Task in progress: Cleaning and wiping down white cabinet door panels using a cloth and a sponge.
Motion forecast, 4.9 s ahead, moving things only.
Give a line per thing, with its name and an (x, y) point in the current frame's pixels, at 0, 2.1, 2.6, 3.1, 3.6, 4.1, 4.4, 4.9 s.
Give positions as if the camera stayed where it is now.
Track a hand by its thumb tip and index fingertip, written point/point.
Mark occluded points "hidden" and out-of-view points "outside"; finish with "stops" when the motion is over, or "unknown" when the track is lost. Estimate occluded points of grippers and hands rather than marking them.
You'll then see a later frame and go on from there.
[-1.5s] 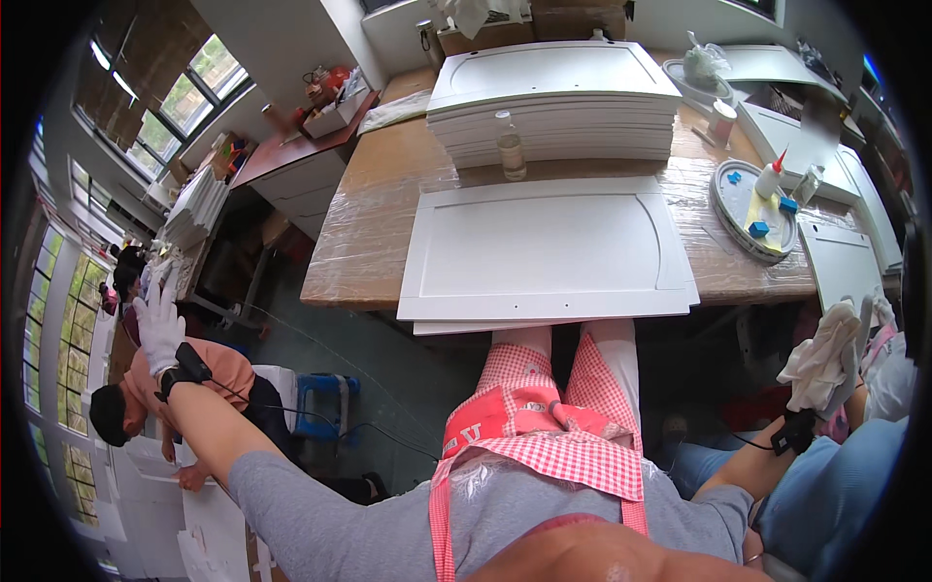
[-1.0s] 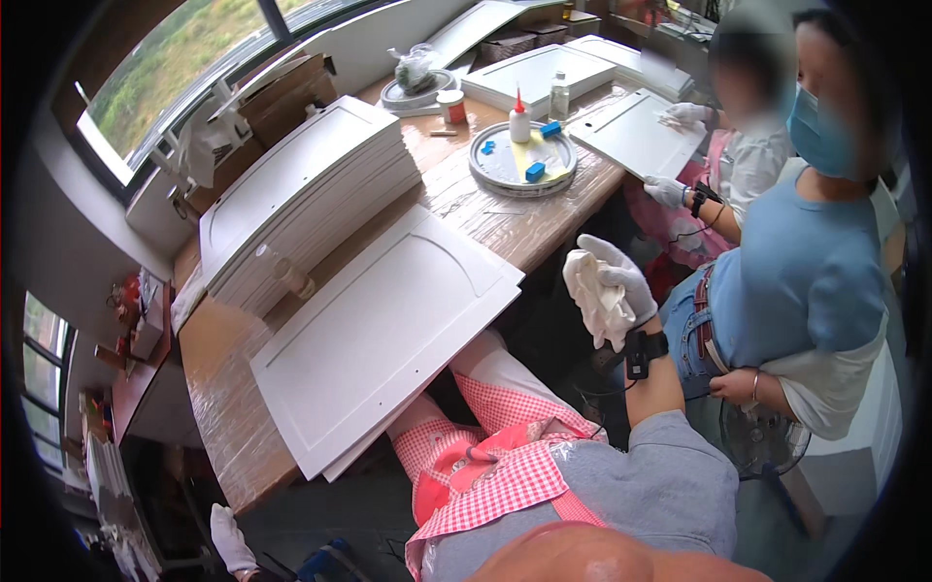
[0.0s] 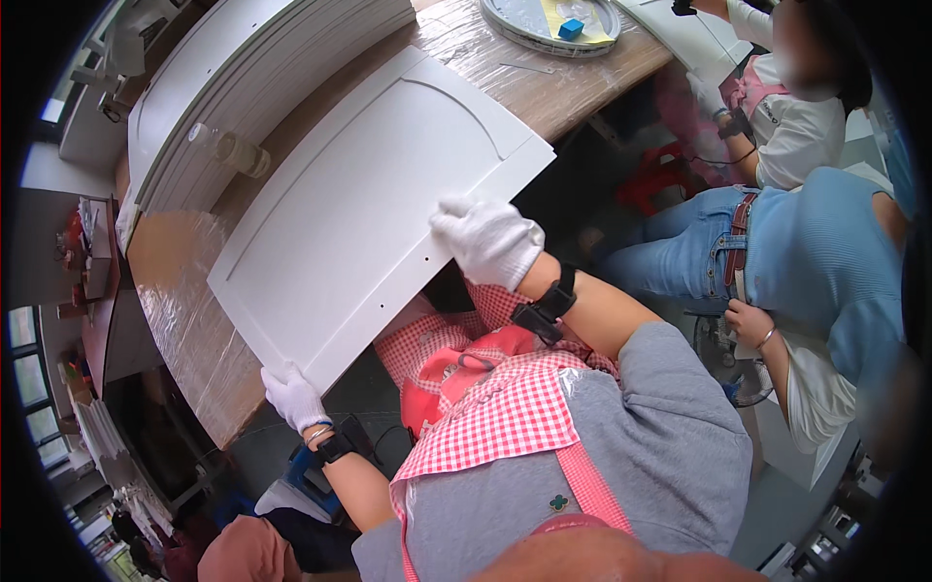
white cabinet door panel: (373, 208) (377, 234) (374, 239) (379, 233) (381, 216) (382, 225) stops
cream wiping cloth: (454, 233) (539, 161) (539, 159) (537, 159) (540, 142) (504, 166) (508, 162) (513, 156)
clear plastic bottle: (233, 150) (441, 168) (424, 151) (217, 171) (230, 166) stops
left hand: (286, 361)/(265, 366) (403, 185)/(411, 155) (390, 174)/(391, 140) (245, 153)/(209, 157) (409, 262)/(379, 220) (457, 276)/(425, 230) stops
right hand: (458, 238)/(445, 225) (538, 145)/(541, 121) (536, 146)/(540, 122) (539, 149)/(542, 124) (536, 132)/(530, 109) (513, 168)/(502, 153) (519, 167)/(506, 151) (527, 173)/(510, 153)

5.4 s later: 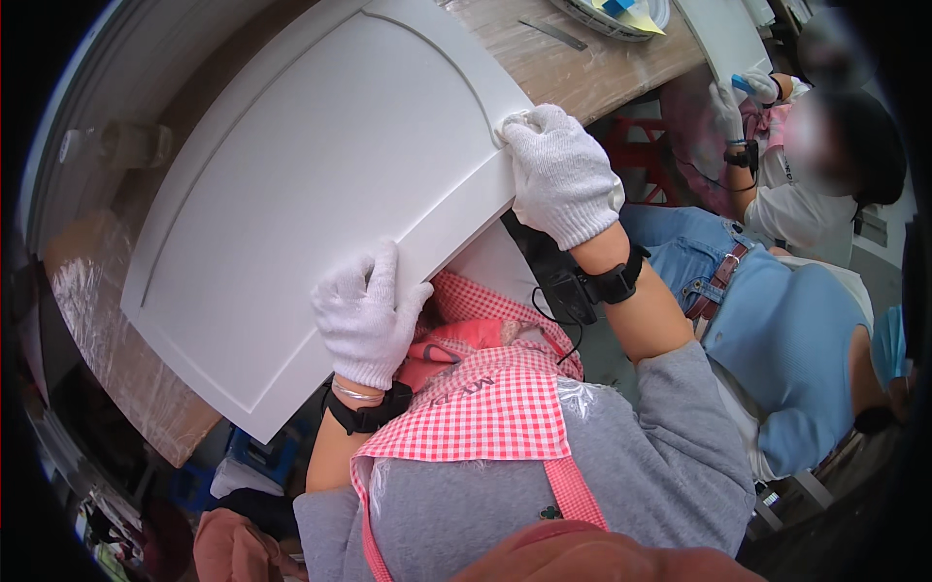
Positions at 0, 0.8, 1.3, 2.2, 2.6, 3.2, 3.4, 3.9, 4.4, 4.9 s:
white cabinet door panel: (320, 192) (315, 196) (329, 184) (327, 196) (330, 197) (337, 200) stops
cream wiping cloth: (511, 131) (502, 166) (392, 190) stops
thin metal scraper blade: (553, 33) (553, 33) (564, 57) (579, 95) (512, 150) (512, 155) (508, 159) (517, 154) (514, 156) (505, 163)
left hand: (420, 292)/(386, 247) (418, 295)/(385, 250) (417, 296)/(384, 265) (414, 296)/(381, 260) (415, 297)/(383, 259) (417, 300)/(383, 263) stops
right hand: (521, 160)/(512, 138) (511, 192)/(498, 164) (518, 22)/(523, 16) (578, 112)/(582, 101) (526, 163)/(520, 141) (523, 168)/(519, 150) (521, 170)/(517, 151) (523, 171)/(520, 153) stops

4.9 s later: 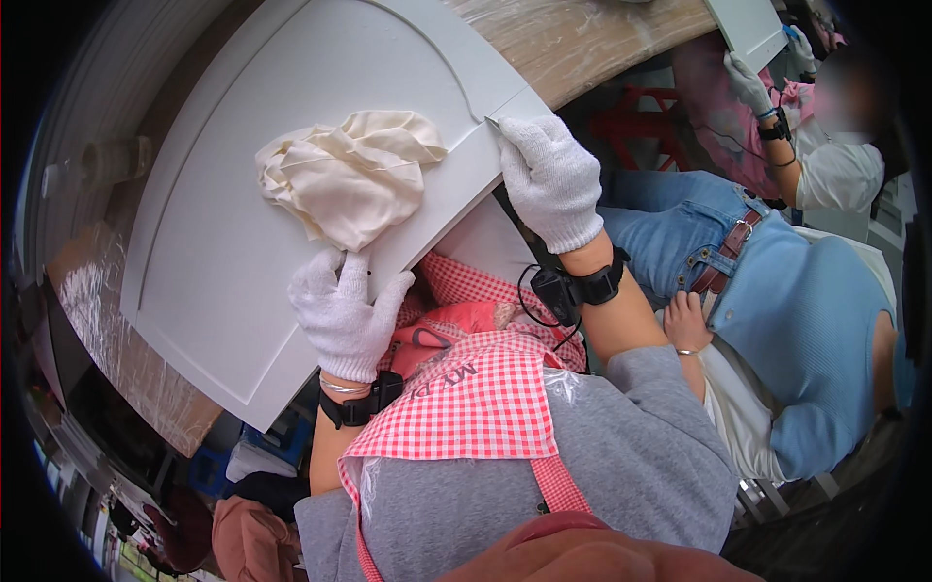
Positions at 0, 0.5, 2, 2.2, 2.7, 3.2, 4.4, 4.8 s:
cream wiping cloth: (349, 175) (349, 175) (349, 175) (349, 175) (349, 175) (349, 175) (349, 175) (438, 101)
thin metal scraper blade: (494, 124) (499, 119) (521, 112) (518, 114) (573, 80) outside outside outside
left hand: (405, 279)/(363, 247) (403, 280)/(363, 247) (400, 283)/(362, 247) (401, 285)/(364, 249) (411, 294)/(377, 254) (420, 299)/(388, 276) (416, 288)/(387, 267) (423, 289)/(387, 241)
right hand: (511, 136)/(505, 118) (513, 133)/(509, 116) (529, 129)/(526, 109) (530, 130)/(530, 112) (576, 91)/(581, 78) outside (342, 141)/(316, 88) (467, 121)/(443, 90)

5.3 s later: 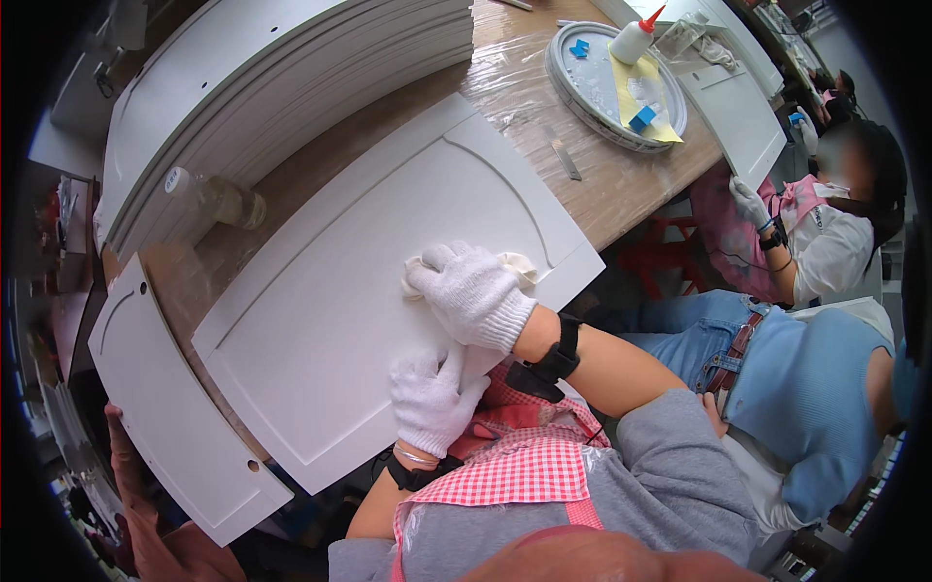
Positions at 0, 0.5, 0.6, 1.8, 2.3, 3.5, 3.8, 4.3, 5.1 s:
white cabinet door panel: (396, 284) (399, 285) (393, 289) (409, 274) (409, 274) (412, 270) (395, 285) (390, 284) (405, 276)
cream wiping cloth: (502, 271) (501, 203) (479, 244) (544, 170) (551, 166) (561, 164) (478, 140) (483, 150) (530, 123)
clear plastic bottle: (218, 198) (218, 198) (218, 198) (382, 139) (393, 118) (254, 167) stops
left hand: (479, 381)/(460, 346) (492, 380)/(475, 343) (483, 381)/(467, 345) (337, 162)/(347, 118) (346, 147)/(356, 106) (413, 423)/(390, 380) (403, 415)/(404, 385) (406, 422)/(407, 392) (407, 424)/(382, 386)
right hand: (432, 294)/(421, 277) (431, 186)/(428, 174) (393, 246)/(387, 234) (545, 175)/(549, 156) (546, 174)/(553, 158) (558, 168)/(558, 149) (496, 150)/(484, 136) (498, 153)/(483, 144) (538, 112)/(535, 100)

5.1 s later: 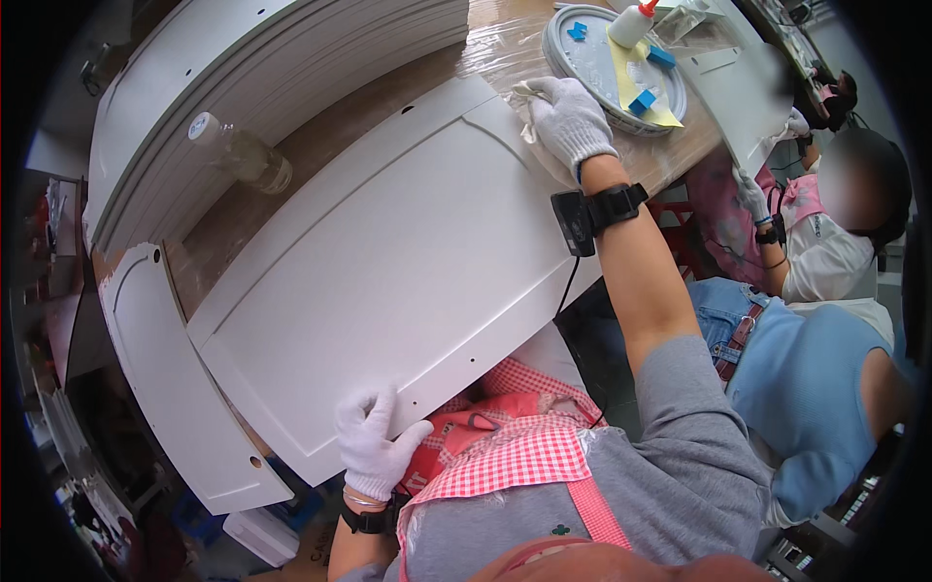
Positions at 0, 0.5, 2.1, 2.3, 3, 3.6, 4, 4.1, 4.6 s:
white cabinet door panel: (396, 269) (385, 268) (389, 299) (364, 313) (353, 342) (369, 331) (382, 320) (383, 326) (397, 298)
cream wiping cloth: (524, 109) (521, 156) (374, 255) (425, 192) (332, 247) (377, 386) (514, 317) (467, 333) (511, 294)
left hand: (402, 422)/(375, 384) (249, 391)/(235, 390) (308, 405)/(263, 402) (322, 408)/(264, 406) (305, 391)/(264, 377) (311, 379)/(263, 355) (311, 379)/(264, 353) (307, 380)/(261, 353) (288, 383)/(251, 358)
right hand: (532, 98)/(529, 87) (525, 147)/(522, 130) (285, 282)/(284, 278) (387, 158)/(379, 146) (269, 220)/(272, 213) (402, 412)/(378, 403) (522, 330)/(508, 318) (479, 355)/(461, 344) (519, 322)/(504, 307)

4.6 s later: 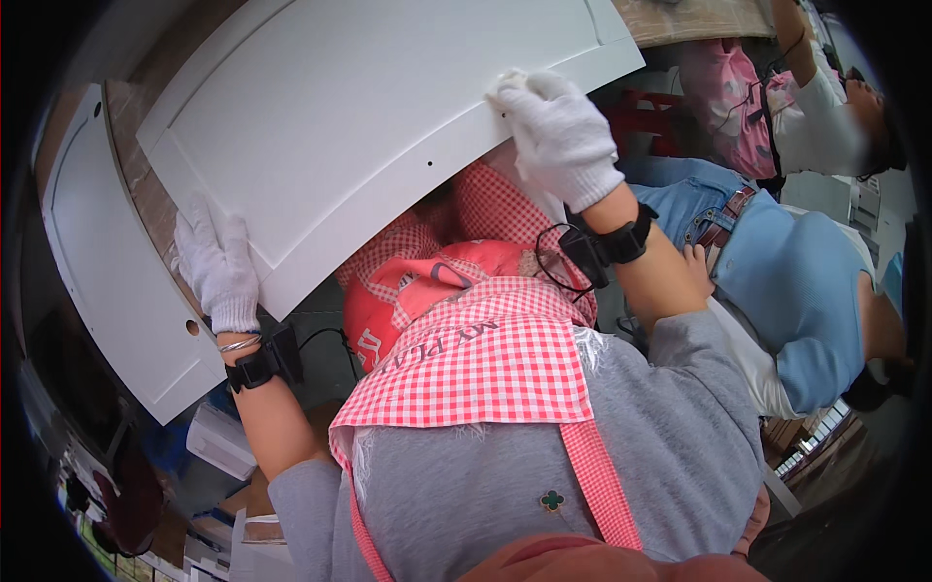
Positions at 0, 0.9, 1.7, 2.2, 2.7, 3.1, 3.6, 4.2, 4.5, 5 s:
white cabinet door panel: (371, 95) (416, 42) (373, 69) (382, 71) (383, 75) (388, 76) (326, 79) (328, 68) (342, 90) (352, 89)
cream wiping cloth: (505, 90) (591, 55) outside outside outside outside (449, 27) (312, 141) (394, 64) (456, 58)
left hand: (232, 219)/(193, 195) (218, 245)/(188, 224) (233, 260)/(205, 236) (232, 257)/(206, 230) (234, 272)/(209, 249) (231, 272)/(204, 245) (236, 262)/(204, 237) (238, 236)/(206, 215) (233, 222)/(210, 194) (524, 223)/(510, 212)
right hand: (512, 122)/(495, 104) (603, 32)/(598, 20) outside outside outside outside outside (231, 190)/(213, 179) (393, 62)/(389, 30) (251, 355)/(257, 320)

